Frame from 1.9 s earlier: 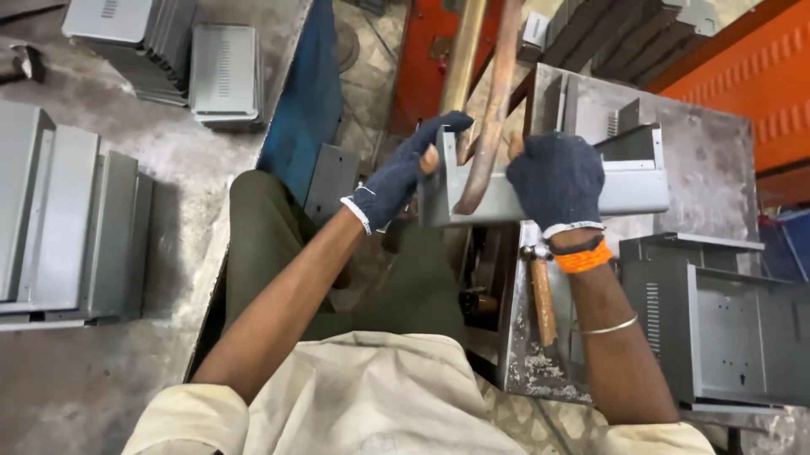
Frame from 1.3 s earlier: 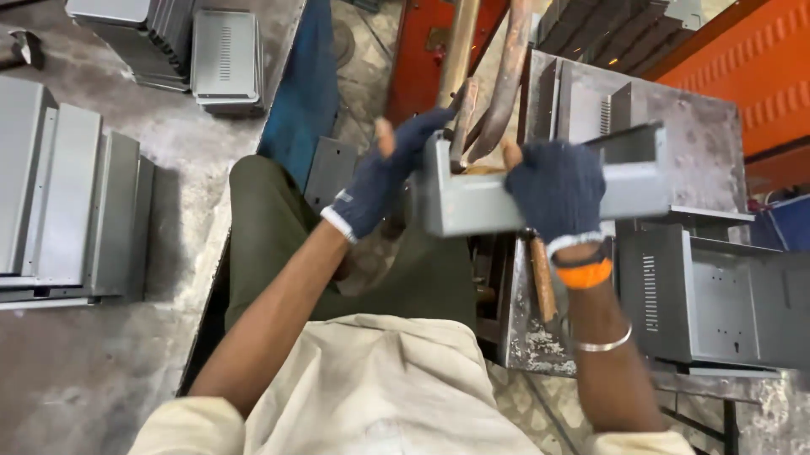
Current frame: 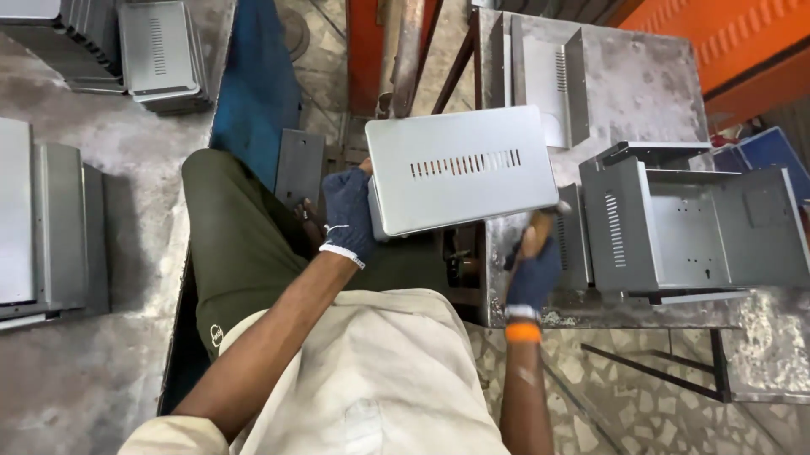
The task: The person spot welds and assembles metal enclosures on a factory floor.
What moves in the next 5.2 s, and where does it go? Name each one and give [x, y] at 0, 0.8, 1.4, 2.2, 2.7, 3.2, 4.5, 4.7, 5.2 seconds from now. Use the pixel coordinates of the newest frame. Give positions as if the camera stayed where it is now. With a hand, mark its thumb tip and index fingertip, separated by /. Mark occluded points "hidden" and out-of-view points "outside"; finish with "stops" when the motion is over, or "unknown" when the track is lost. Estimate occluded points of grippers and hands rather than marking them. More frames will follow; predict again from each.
grey metal enclosure: [462, 173] [467, 167] [401, 191] [325, 145] [298, 58] [305, 65] [320, 69] [318, 65] [359, 169]
ball-peen hammer with wooden handle: [537, 234] [422, 282] [506, 301] [519, 254] [523, 235] stops
left hand: [370, 160]/[381, 181] [384, 170]/[397, 189] [383, 154]/[379, 195] [384, 121]/[364, 139] [385, 68]/[361, 70] [388, 77]/[372, 73] [399, 65]/[379, 63] [394, 66]/[378, 67] [441, 156]/[417, 169]
right hand: [526, 228]/[526, 235] [407, 267]/[421, 271] [496, 265]/[489, 256] [490, 189]/[508, 167] [400, 137]/[429, 84] [405, 135]/[431, 88] [469, 93]/[426, 86] [454, 98]/[426, 91] [512, 142]/[481, 139]

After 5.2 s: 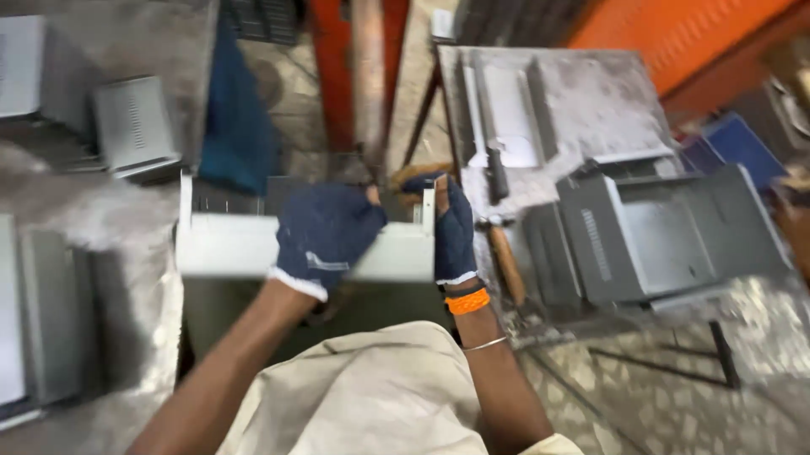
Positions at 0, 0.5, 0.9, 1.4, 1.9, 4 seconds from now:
grey metal enclosure: [308, 234] [737, 225] [734, 226] [790, 222] [786, 204] hidden
stack of grey metal enclosures: [658, 240] [658, 240] [658, 240] [563, 252] [568, 214] [614, 204]
left hand: [382, 207]/[363, 222] [581, 356]/[613, 323] [537, 253]/[534, 242] [533, 231]/[526, 251] [549, 202]/[555, 213] outside
right hand: [447, 178]/[420, 179] outside/[804, 257] [736, 263]/[714, 286] [710, 264]/[700, 273] [711, 233]/[700, 252] [183, 253]/[182, 242]

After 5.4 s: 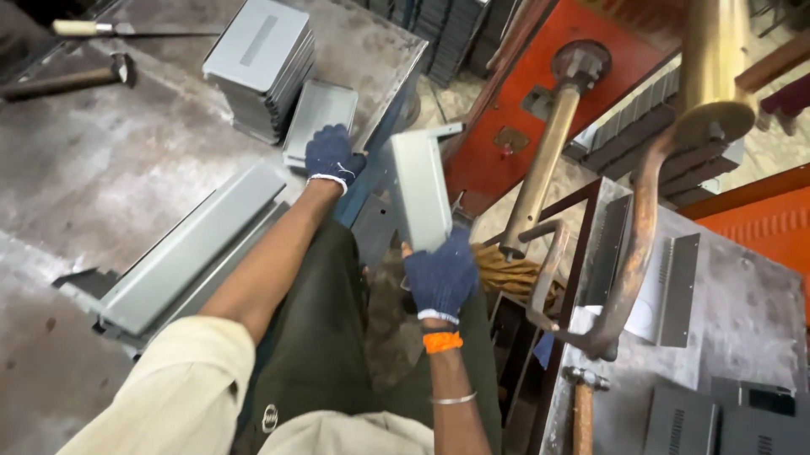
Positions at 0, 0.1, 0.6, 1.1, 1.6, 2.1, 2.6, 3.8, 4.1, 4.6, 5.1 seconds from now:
grey metal enclosure body: [421, 190] [421, 192] [433, 222] [437, 236] [709, 405] [681, 342] [603, 328] [639, 284] [644, 276] stops
vented grey end panel: [320, 120] [320, 116] [342, 203] [357, 262] [388, 280] [440, 291] [465, 313] [532, 285] [539, 273] [544, 275] [533, 286]
left hand: [365, 156]/[344, 138] [358, 149]/[340, 129] [334, 225]/[346, 223] [355, 260]/[379, 260] [390, 280]/[418, 301] [449, 306]/[476, 317] [447, 289]/[458, 324] [533, 364]/[504, 245] [541, 342]/[515, 233] [546, 351]/[516, 236] [510, 326]/[503, 247]
right hand: [405, 247]/[449, 232] [404, 247]/[448, 234] [415, 272]/[458, 263] [412, 291]/[466, 286] [653, 446]/outside [662, 403]/[651, 349] [553, 381]/[554, 357] [599, 323]/[585, 310] [610, 317]/[604, 299] [604, 317]/[600, 295] [605, 330]/[617, 304]

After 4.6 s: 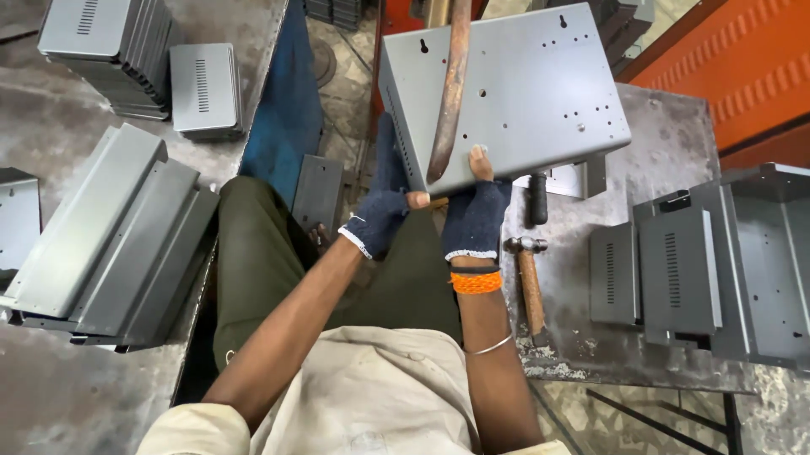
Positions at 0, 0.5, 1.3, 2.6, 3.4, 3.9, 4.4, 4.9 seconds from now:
grey metal enclosure body: [504, 99] [505, 101] [499, 129] [493, 118] [480, 106] [462, 105] [414, 90] [474, 166]
vented grey end panel: [400, 126] [394, 141] [468, 226] [465, 218] [459, 210] [436, 209] [374, 191] [408, 167]
left hand: [430, 201]/[390, 114] [395, 191]/[384, 131] [397, 163]/[415, 144] [401, 166]/[413, 143] [398, 184]/[387, 136] [369, 181]/[365, 146] [310, 154]/[310, 131] [400, 179]/[377, 167]
right hand: [477, 155]/[477, 142] [479, 165]/[491, 142] [544, 178]/[531, 163] [541, 169]/[527, 151] [545, 155]/[533, 147] [497, 150]/[483, 139] [468, 145]/[464, 128] [491, 208]/[491, 191]

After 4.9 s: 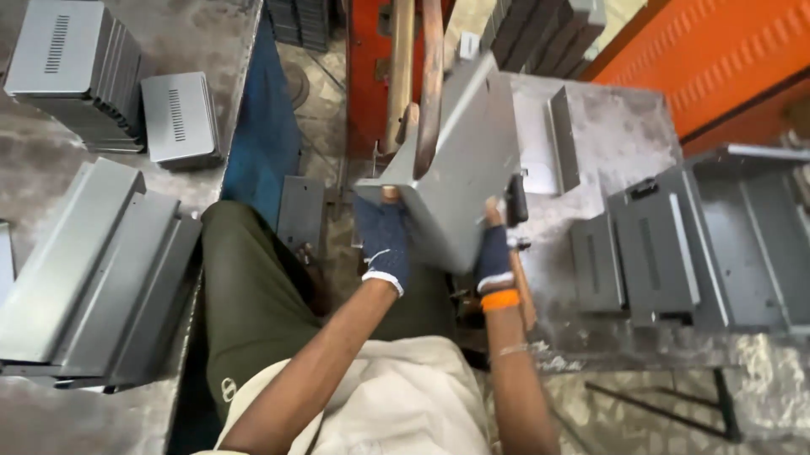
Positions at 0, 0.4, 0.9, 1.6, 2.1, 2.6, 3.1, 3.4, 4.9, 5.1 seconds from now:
ball-peen hammer with wooden handle: [521, 281] [521, 281] [521, 281] [521, 281] [521, 281] [521, 281] hidden hidden [509, 281] [505, 262]
grey metal enclosure body: [458, 171] [419, 201] [497, 168] [493, 176] [492, 163] [486, 154] [432, 233] [456, 254] [389, 234] [353, 233]
vented grey end panel: [395, 177] [386, 164] [397, 180] [392, 187] [392, 173] [387, 178] [369, 237] [455, 242] [451, 220] [440, 222]
left hand: [389, 189]/[365, 180] [408, 164]/[382, 129] [405, 191]/[398, 129] [399, 198]/[398, 142] [402, 180]/[394, 124] [381, 147]/[392, 133] [297, 197]/[339, 187] [383, 239]/[375, 240] [363, 205]/[359, 246] [359, 190]/[355, 215]
right hand: [479, 209]/[477, 193] [445, 160]/[438, 145] [452, 140]/[470, 164] [448, 142]/[469, 168] [459, 148]/[471, 156] [441, 131]/[461, 150] [449, 193]/[469, 219] [499, 239]/[507, 241] [497, 282]/[514, 276] [501, 255]/[508, 250]

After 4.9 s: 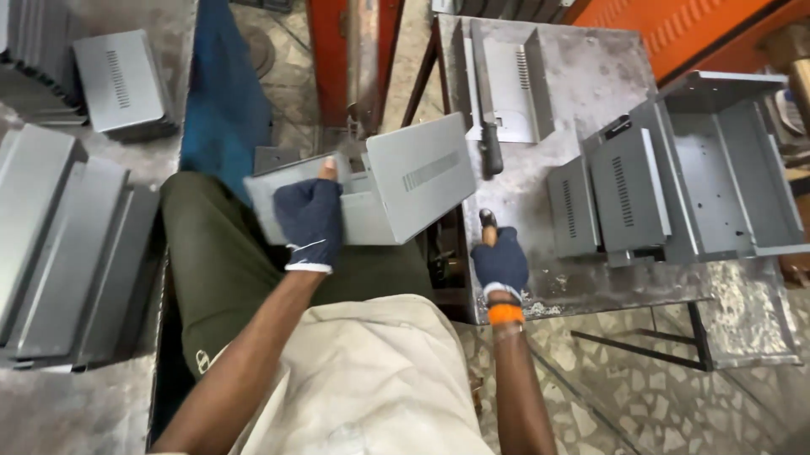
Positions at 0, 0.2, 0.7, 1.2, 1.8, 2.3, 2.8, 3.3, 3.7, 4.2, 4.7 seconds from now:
ball-peen hammer with wooden handle: [490, 240] [486, 222] [494, 233] [494, 233] [494, 233] [494, 233] [494, 233] [494, 233] [490, 232] [453, 270] [482, 229]
grey metal enclosure body: [361, 192] [321, 190] [274, 86] [273, 79] [276, 85] [283, 87] [300, 69] [305, 86] [275, 179] [282, 196] [306, 204]
vented grey end panel: [424, 174] [412, 176] [393, 145] [398, 136] [395, 137] [393, 151] [407, 128] [406, 144] [392, 175] [395, 180] [414, 194]
left hand: [330, 162]/[331, 206] [323, 143]/[323, 171] [346, 79]/[324, 85] [347, 71]/[327, 82] [352, 83]/[332, 79] [352, 89]/[340, 89] [373, 69]/[356, 66] [378, 82]/[353, 82] [339, 138]/[311, 166] [340, 152]/[319, 177] [362, 160]/[341, 185]
right hand: [478, 242]/[495, 236] [482, 215]/[489, 210] [374, 153]/[402, 90] [378, 143]/[401, 99] [377, 145]/[399, 101] [379, 145]/[400, 103] [442, 94]/[414, 92] [457, 120]/[422, 102] [483, 229]/[494, 228] [448, 250]/[442, 242] [469, 236]/[480, 213]

